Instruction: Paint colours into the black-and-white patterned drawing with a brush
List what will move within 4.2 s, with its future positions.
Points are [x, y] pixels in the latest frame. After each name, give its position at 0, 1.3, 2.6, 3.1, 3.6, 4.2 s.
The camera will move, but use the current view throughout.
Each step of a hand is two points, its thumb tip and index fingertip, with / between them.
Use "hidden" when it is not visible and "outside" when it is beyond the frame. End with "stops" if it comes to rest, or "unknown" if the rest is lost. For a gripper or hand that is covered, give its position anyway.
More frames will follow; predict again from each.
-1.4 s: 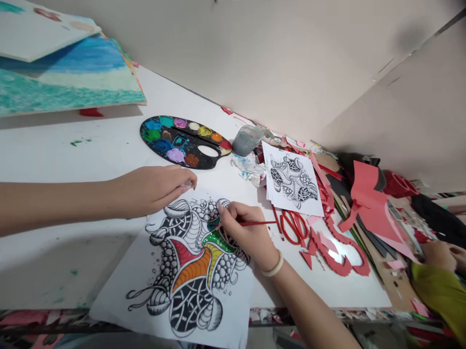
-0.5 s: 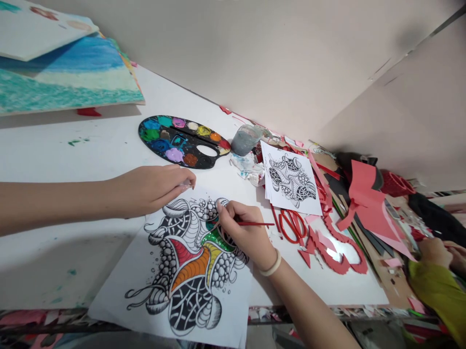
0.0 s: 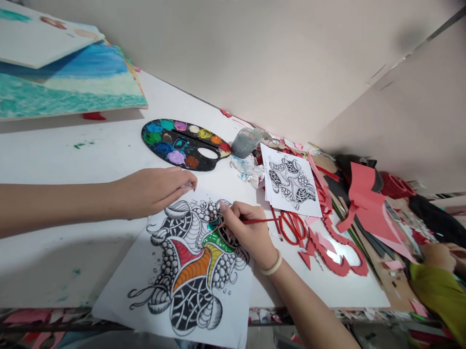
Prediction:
thin red paintbrush: [247, 222] [249, 218] [177, 124] [181, 120] [191, 130] [193, 139]
right hand: [209, 201]/[239, 230] [214, 197]/[239, 227] [158, 96]/[174, 129] [160, 91]/[178, 127] [163, 94]/[194, 131] [181, 128]/[196, 135]

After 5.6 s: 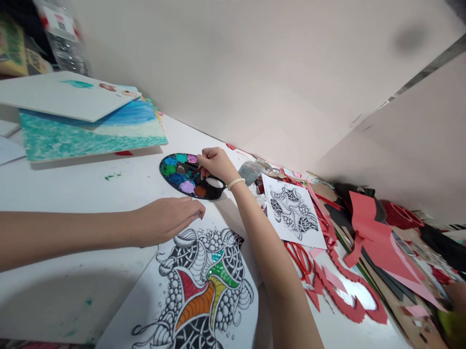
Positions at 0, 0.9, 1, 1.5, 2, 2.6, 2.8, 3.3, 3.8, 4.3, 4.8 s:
thin red paintbrush: [202, 170] [252, 244] [251, 256] [245, 262] [244, 261] [245, 260] [243, 261] [245, 259] stops
right hand: [195, 159]/[206, 165] [207, 218]/[236, 251] [216, 227]/[230, 260] [215, 236]/[237, 270] [217, 234]/[237, 270] [217, 231]/[234, 270] [214, 234]/[231, 269] [213, 233]/[234, 269] [216, 231]/[233, 265] [213, 233]/[234, 269] [217, 233]/[234, 264]

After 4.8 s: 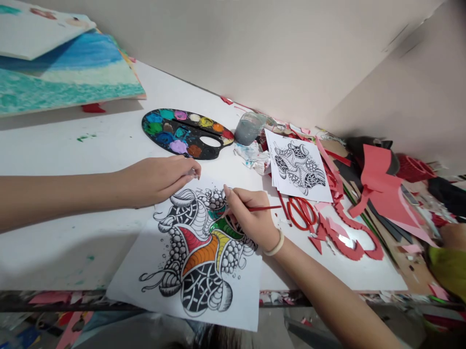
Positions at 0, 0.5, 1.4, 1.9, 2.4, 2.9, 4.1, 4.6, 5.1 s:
right hand: [213, 185]/[237, 219] [209, 190]/[240, 223] [221, 201]/[241, 222] [219, 201]/[238, 222] [220, 198]/[239, 220] stops

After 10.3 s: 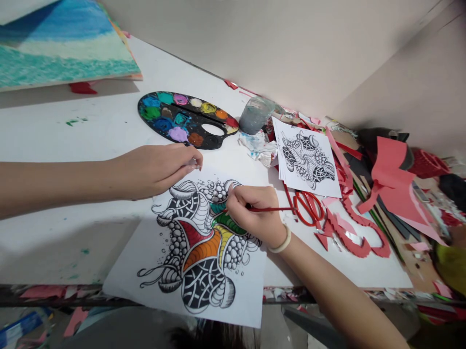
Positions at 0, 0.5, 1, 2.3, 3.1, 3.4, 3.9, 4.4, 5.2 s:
thin red paintbrush: [254, 209] [254, 211] [254, 210] [254, 210] [256, 190] [263, 187] [255, 203] [257, 203] [333, 53]
right hand: [223, 197]/[253, 215] [223, 196]/[252, 214] [224, 196]/[254, 216] [220, 192]/[250, 214] [278, 153]/[264, 200] [270, 146]/[259, 191] [221, 182]/[249, 211] [224, 186]/[251, 210] outside/[318, 76]

